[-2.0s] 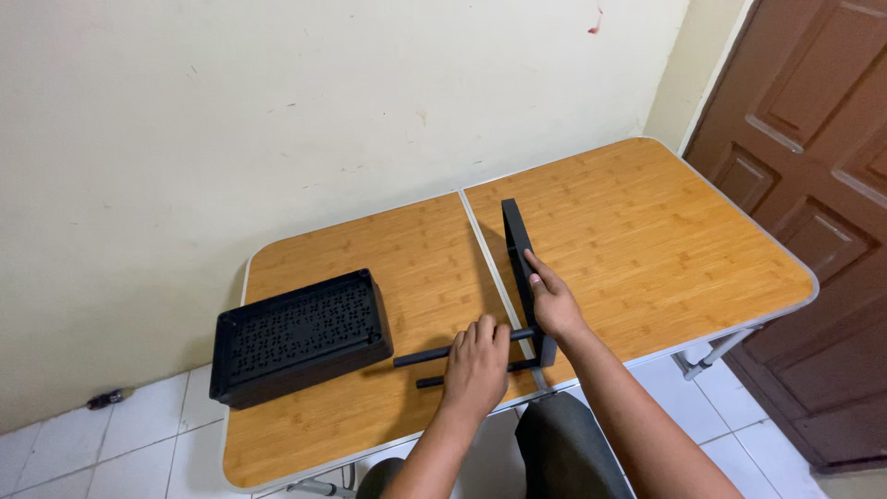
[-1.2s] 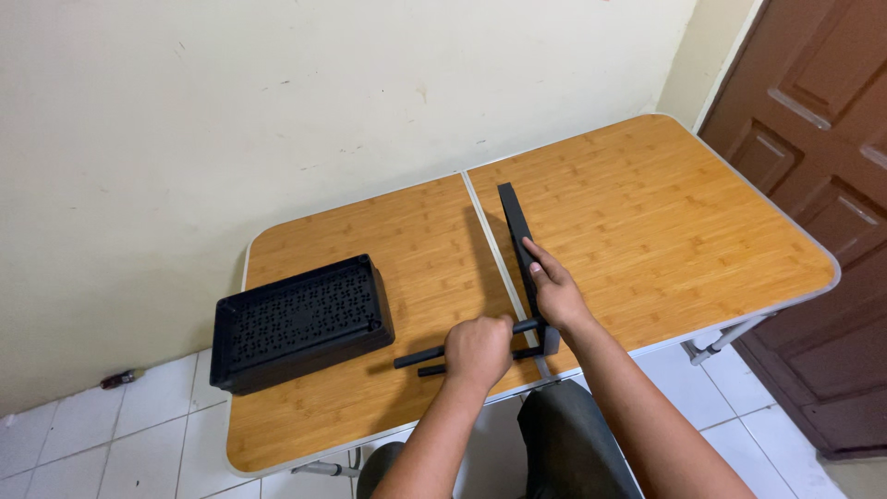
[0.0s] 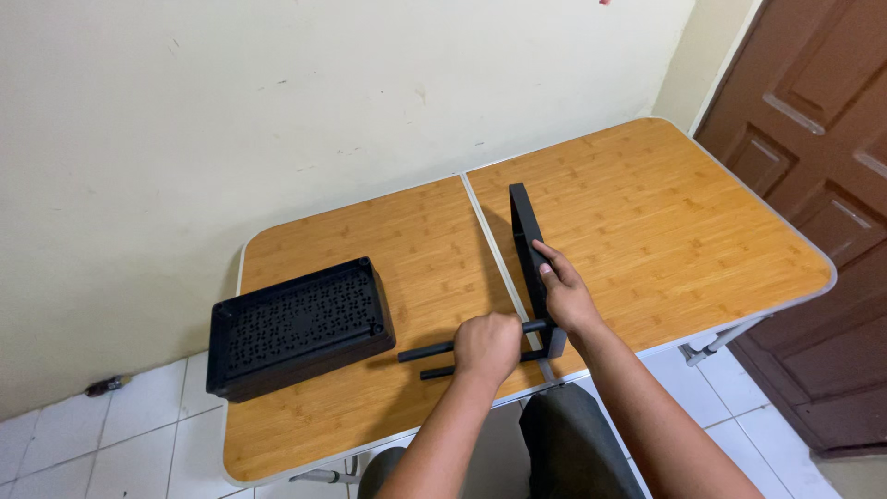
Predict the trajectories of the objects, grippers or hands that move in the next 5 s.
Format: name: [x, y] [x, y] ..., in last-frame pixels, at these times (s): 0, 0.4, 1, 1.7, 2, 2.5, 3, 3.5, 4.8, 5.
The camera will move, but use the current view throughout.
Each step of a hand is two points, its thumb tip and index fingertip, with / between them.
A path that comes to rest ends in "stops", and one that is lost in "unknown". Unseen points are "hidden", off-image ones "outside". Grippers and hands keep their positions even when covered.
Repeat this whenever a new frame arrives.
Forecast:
left hand: [505, 336]/[508, 338] [505, 354]/[507, 346] [517, 334]/[521, 322] [506, 343]/[514, 339] [511, 331]/[518, 320] [522, 325]/[518, 323] [506, 337]/[515, 333] [513, 330]/[515, 314] [540, 328]/[527, 319] [538, 325]/[523, 321]

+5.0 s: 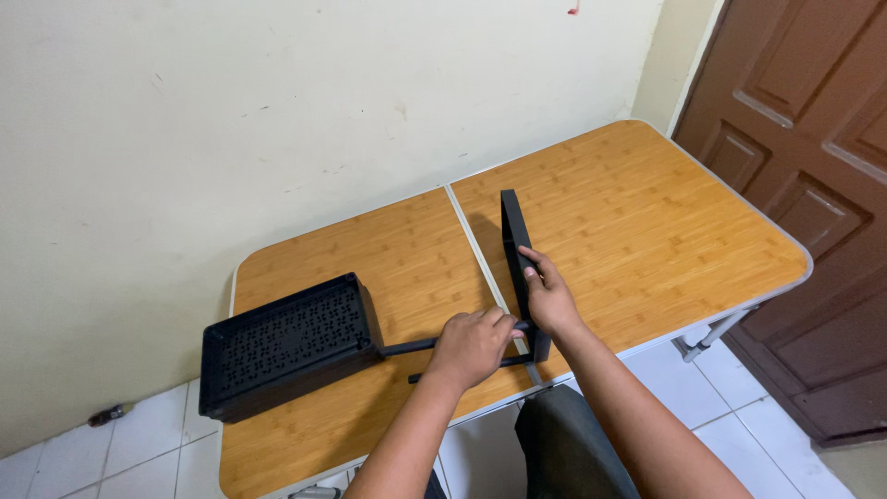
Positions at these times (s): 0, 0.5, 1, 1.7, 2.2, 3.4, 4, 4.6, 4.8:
black rod: [457, 338] [454, 340] [454, 350] [443, 345] [449, 334] [411, 300] [334, 318] [273, 362] [265, 365]
left hand: [521, 333]/[507, 329] [512, 338]/[501, 332] [508, 337]/[493, 338] [480, 331]/[486, 310] [480, 329]/[472, 319] [350, 328]/[345, 314] [269, 353]/[259, 333] [208, 402]/[200, 384] [203, 403]/[193, 387]
right hand: [527, 269]/[521, 250] [523, 272]/[518, 254] [522, 271]/[517, 251] [498, 287]/[506, 280] [503, 275]/[518, 282] [496, 261]/[485, 257] [422, 286]/[412, 275] [353, 328]/[344, 322] [349, 331]/[342, 324]

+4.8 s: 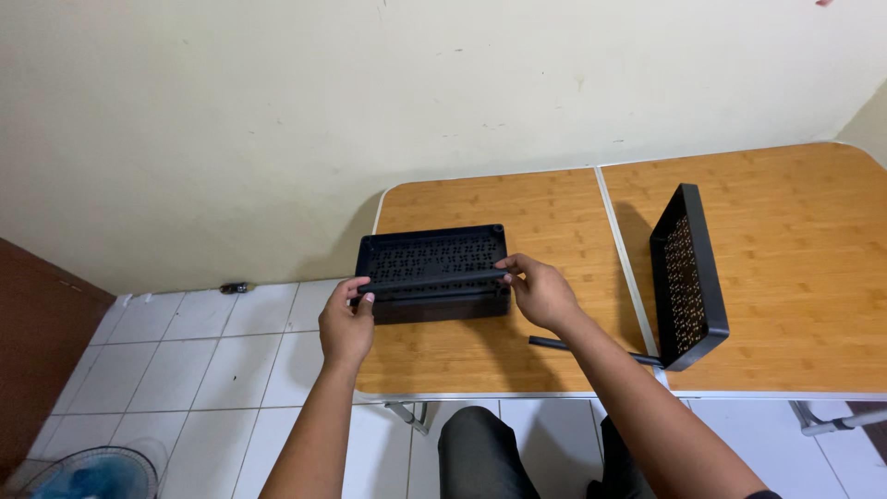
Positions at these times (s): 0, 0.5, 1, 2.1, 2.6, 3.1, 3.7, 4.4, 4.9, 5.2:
black perforated plastic tray: [686, 281] [686, 281] [686, 281] [686, 281] [686, 281] [682, 274] [727, 269] [695, 260] stops
black rod: [595, 351] [595, 351] [595, 351] [595, 351] [595, 351] [594, 358] [627, 324] [621, 256] [612, 255] [608, 249]
left hand: [371, 296]/[366, 280] [366, 298]/[366, 285] [364, 295]/[364, 274] [465, 287]/[460, 280] [614, 355]/[617, 335] [619, 370]/[624, 355] [649, 342]/[676, 321] [680, 278]/[691, 256] [661, 256]/[669, 257] [653, 260]/[663, 261]
right hand: [509, 274]/[502, 267] [493, 285]/[491, 278] [487, 278]/[483, 268] [593, 249]/[608, 214] [767, 285]/[791, 245] [678, 351]/[696, 342] [748, 274]/[808, 229] [725, 183]/[731, 156] stops

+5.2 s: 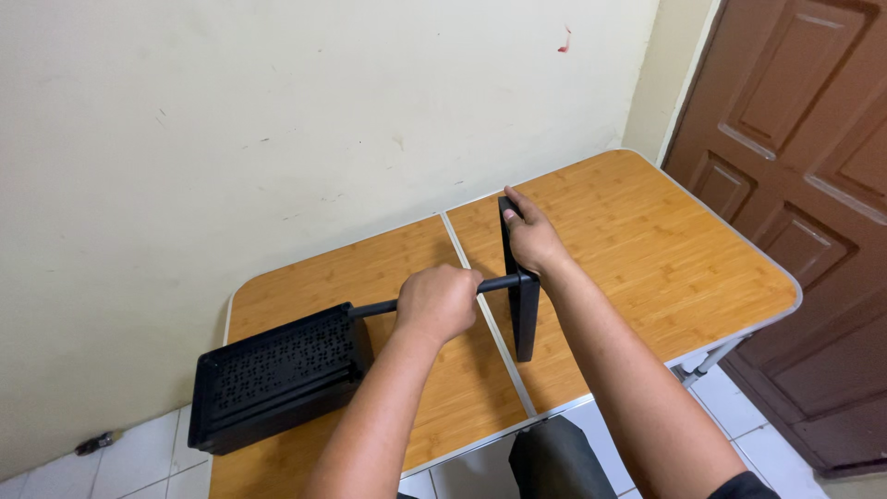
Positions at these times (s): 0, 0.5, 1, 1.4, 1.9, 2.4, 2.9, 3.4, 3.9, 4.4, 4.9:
black perforated plastic tray: [520, 280] [520, 278] [519, 278] [518, 279] [520, 277] [522, 278] [523, 280] [524, 278] [514, 282] [500, 284] [495, 285]
black rod: [435, 295] [436, 293] [440, 302] [438, 302] [436, 288] [438, 298] [435, 300] [438, 296] [430, 310] [420, 317] [413, 323]
left hand: [460, 302]/[471, 299] [469, 299]/[469, 288] [466, 290]/[468, 280] [466, 295]/[469, 299] [462, 288]/[467, 271] [482, 282]/[485, 281] [480, 298]/[492, 299] [489, 293]/[494, 277] [474, 293]/[476, 295] [454, 314]/[459, 308] [457, 312]/[458, 295]
right hand: [507, 211]/[506, 189] [507, 208]/[507, 185] [506, 211]/[503, 189] [502, 210]/[499, 187] [511, 207]/[511, 186] [509, 211]/[509, 189] [511, 211]/[509, 189] [514, 209]/[511, 189] [495, 217]/[492, 193] [472, 220]/[470, 197] [466, 223]/[463, 201]

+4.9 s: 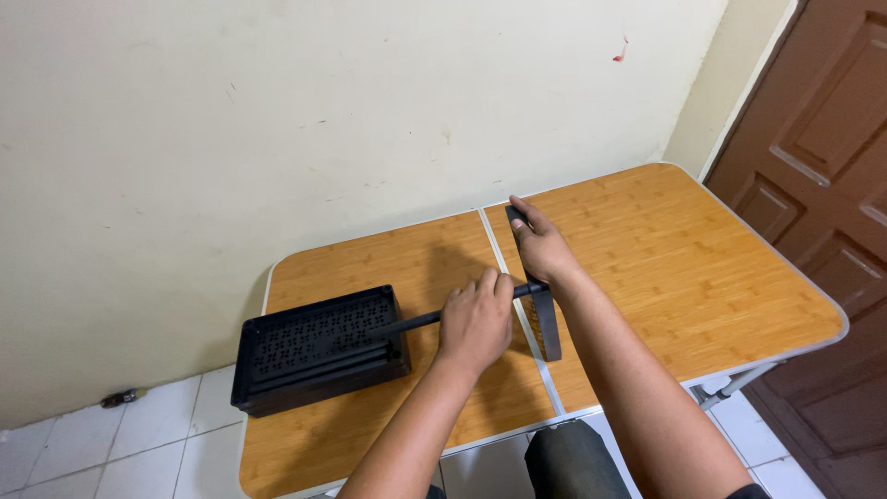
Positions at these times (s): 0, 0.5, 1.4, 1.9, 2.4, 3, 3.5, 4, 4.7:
black perforated plastic tray: [535, 284] [540, 284] [566, 285] [569, 285] stops
black rod: [452, 312] [455, 311] [483, 296] [489, 297] [488, 299] [490, 303] [488, 304] [489, 304] [487, 311]
left hand: [500, 306]/[502, 289] [510, 304]/[504, 302] [563, 301]/[556, 284] [553, 302]/[541, 295] [551, 301]/[541, 298] [546, 305]/[532, 300] [547, 308]/[528, 300] [544, 308]/[531, 299] [539, 315]/[528, 308]
right hand: [515, 220]/[512, 199] [519, 221]/[517, 197] [566, 217]/[562, 194] [564, 217]/[563, 192] [565, 219]/[562, 194] [550, 227]/[567, 200] [560, 221]/[564, 196] [556, 225]/[566, 196] [548, 244]/[570, 201]

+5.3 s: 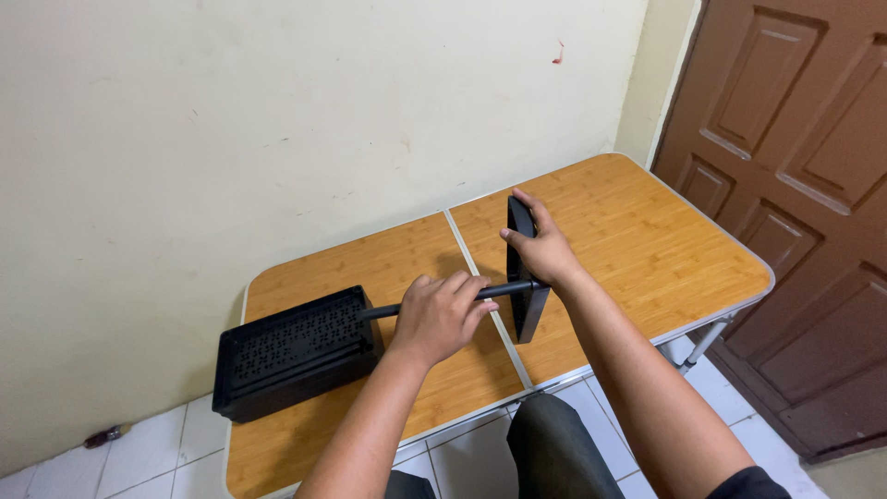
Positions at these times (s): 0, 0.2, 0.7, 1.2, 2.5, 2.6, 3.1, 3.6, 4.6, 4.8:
black perforated plastic tray: [525, 273] [527, 275] [520, 272] [514, 275] [502, 296] [500, 296] [509, 300] [528, 319] [525, 338] [525, 338]
black rod: [446, 299] [448, 297] [450, 296] [449, 289] [422, 302] [422, 304] [442, 326] [461, 337] [454, 341] [444, 340]
left hand: [494, 305]/[483, 289] [486, 300]/[479, 290] [489, 299]/[479, 288] [481, 294]/[472, 285] [440, 303]/[424, 300] [440, 306]/[426, 300] [442, 335]/[452, 315] [464, 343]/[470, 324] [452, 348]/[455, 333] [448, 346]/[449, 331]
right hand: [504, 234]/[517, 193] [505, 234]/[521, 190] [519, 233]/[540, 192] [522, 237]/[542, 200] [483, 240]/[504, 216] [486, 237]/[504, 217] [537, 246]/[540, 240] [584, 286]/[587, 273] [510, 276]/[502, 282] [475, 293]/[485, 312]

